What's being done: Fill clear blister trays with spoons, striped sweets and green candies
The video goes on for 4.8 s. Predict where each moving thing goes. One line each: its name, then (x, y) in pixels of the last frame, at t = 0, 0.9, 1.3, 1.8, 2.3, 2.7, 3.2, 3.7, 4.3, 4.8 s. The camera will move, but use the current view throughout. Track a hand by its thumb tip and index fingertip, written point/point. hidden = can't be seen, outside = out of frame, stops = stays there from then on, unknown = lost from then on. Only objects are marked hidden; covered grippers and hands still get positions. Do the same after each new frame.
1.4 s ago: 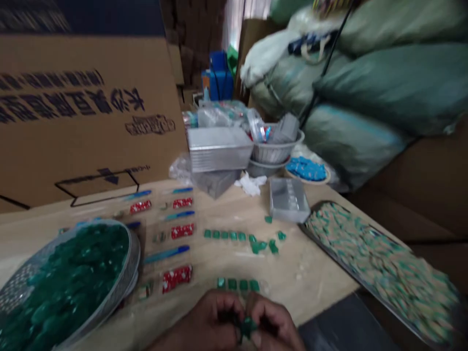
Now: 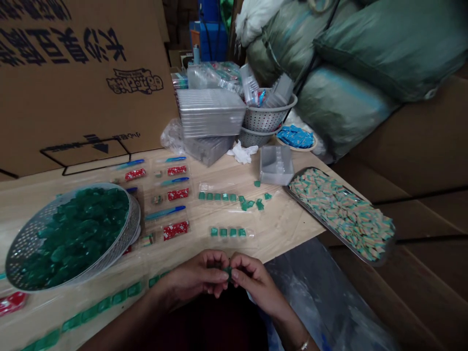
clear blister tray: (232, 233) (232, 233) (231, 229) (228, 229) (218, 208) stops
clear blister tray: hidden hidden hidden hidden (240, 241) (256, 243) (238, 254) stops
square green candy: (230, 273) (252, 232) (250, 231) (247, 232) (234, 207) stops
square green candy: hidden hidden hidden hidden (267, 194) (267, 196) (240, 237) (225, 250) (223, 258) (225, 261)
left hand: (230, 279)/(226, 276) (235, 240)/(233, 241) (233, 236)/(229, 236) (233, 242)/(229, 245) (233, 236)/(237, 232) (241, 260)/(240, 248) (228, 237)/(232, 243) (224, 250)/(222, 250) (223, 264)/(220, 265) (222, 260)/(220, 259)
right hand: (230, 272)/(232, 279) (250, 237)/(246, 232) (250, 235)/(245, 224) (263, 233)/(259, 222) (250, 246)/(242, 238) (268, 197)/(266, 191) (241, 240)/(240, 236) (230, 249)/(220, 246) (229, 261)/(223, 248) (229, 264)/(223, 259)

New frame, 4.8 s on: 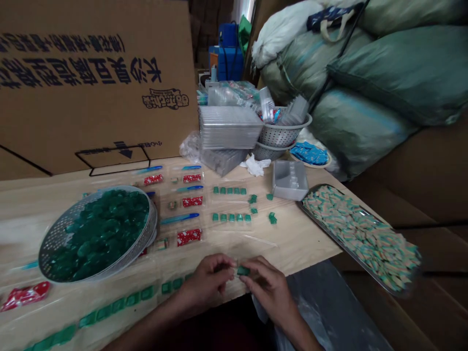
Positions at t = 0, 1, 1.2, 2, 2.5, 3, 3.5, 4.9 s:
square green candy: (242, 271) (236, 261) (235, 257) stops
handful of green candies: (253, 204) (253, 204) (254, 204) (230, 239) (126, 225) (234, 244) (236, 256) (233, 262)
square green candy: (270, 196) (270, 196) (270, 196) (270, 196) (267, 200) (225, 230) (251, 235) (241, 262)
left hand: (238, 270)/(234, 269) (227, 262)/(238, 265) (231, 260)/(235, 259) (234, 222)/(240, 227) (152, 216)/(148, 213) (228, 234)/(238, 237) (237, 259)/(231, 251) (237, 264)/(232, 251)
right hand: (244, 275)/(238, 269) (263, 206)/(255, 197) (260, 202)/(250, 199) (272, 218)/(266, 217) (267, 203)/(264, 201) (232, 234)/(227, 230) (251, 240)/(251, 235) (244, 266)/(239, 263)

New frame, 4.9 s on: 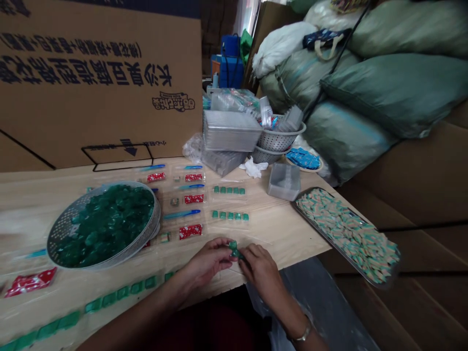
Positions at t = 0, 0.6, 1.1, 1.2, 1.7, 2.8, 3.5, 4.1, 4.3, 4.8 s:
handful of green candies: (233, 253) (223, 251) (224, 259) (225, 259) (219, 249) hidden hidden hidden hidden hidden
square green candy: (240, 255) (241, 256) (240, 275) (236, 278) (231, 257) (237, 258) (237, 262) (238, 265) (241, 277) (246, 254)
left hand: (237, 254)/(232, 244) (241, 258)/(234, 255) (243, 270)/(238, 269) (243, 268)/(238, 268) (234, 251)/(232, 250) (236, 260)/(236, 260) (230, 258)/(230, 259) (238, 264)/(234, 265) (242, 272)/(239, 279) (236, 260)/(237, 260)
right hand: (243, 259)/(237, 256) (245, 261)/(241, 261) (243, 276)/(242, 270) (239, 276)/(242, 272) (229, 261)/(231, 258) (248, 259)/(242, 261) (242, 271)/(234, 268) (240, 269)/(241, 272) (243, 281)/(241, 278) (249, 258)/(247, 256)

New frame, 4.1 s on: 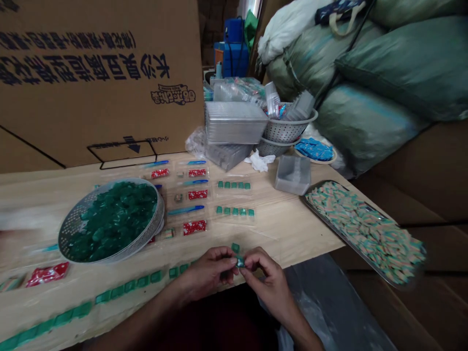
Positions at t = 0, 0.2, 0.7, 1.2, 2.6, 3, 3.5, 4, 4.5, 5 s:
handful of green candies: hidden hidden hidden (225, 258) (219, 259) (222, 268) (223, 257) (219, 259) (216, 261) (213, 262)
square green candy: (241, 262) (245, 274) (250, 250) (243, 249) hidden hidden hidden hidden (243, 251) (243, 251)
left hand: (241, 261)/(237, 262) (246, 270)/(243, 276) (240, 257)/(241, 256) (231, 241)/(238, 250) (230, 266)/(228, 256) (226, 276)/(236, 250) (227, 266)/(229, 254) (223, 267)/(218, 265) (229, 269)/(227, 273) (222, 263)/(224, 264)
right hand: (243, 266)/(245, 270) (247, 278)/(244, 275) (253, 254)/(252, 252) (248, 254)/(245, 253) (232, 261)/(230, 257) (234, 266)/(224, 267) (232, 258)/(230, 260) (230, 260)/(227, 265) (253, 252)/(249, 253) (232, 261)/(225, 263)

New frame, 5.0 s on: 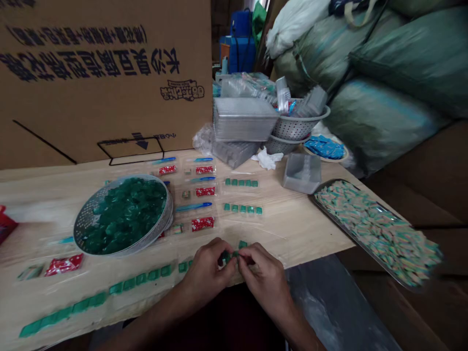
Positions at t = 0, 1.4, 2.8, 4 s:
handful of green candies: (224, 258) hidden (238, 251) (233, 252)
left hand: (233, 259)/(234, 260) (250, 252)/(247, 246) (248, 259)/(246, 250) (232, 260)/(236, 253)
right hand: (243, 258)/(236, 260) (268, 255)/(257, 248) (249, 257)/(243, 254) (240, 256)/(237, 256)

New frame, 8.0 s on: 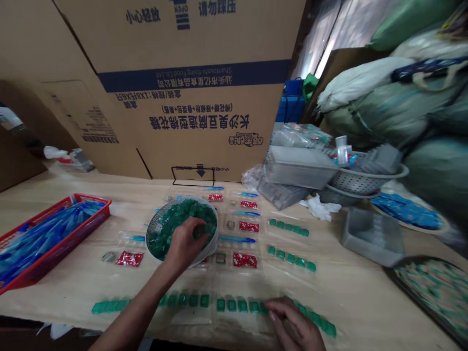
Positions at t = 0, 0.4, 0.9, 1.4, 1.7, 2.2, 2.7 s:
small clump of green candies: (200, 230) (216, 241) (239, 273) (211, 285) (202, 288) (216, 294) (197, 279)
left hand: (206, 235)/(207, 230) (223, 249)/(217, 242) (238, 274)/(238, 271) (209, 289)/(206, 288) (199, 286)/(195, 284) (216, 292)/(219, 297) (202, 276)/(196, 277)
right hand: (268, 310)/(260, 305) (253, 289)/(248, 276) (243, 279)/(241, 269) (218, 290)/(220, 288) (210, 302)/(215, 300) (224, 285)/(226, 284) (211, 239)/(202, 233)

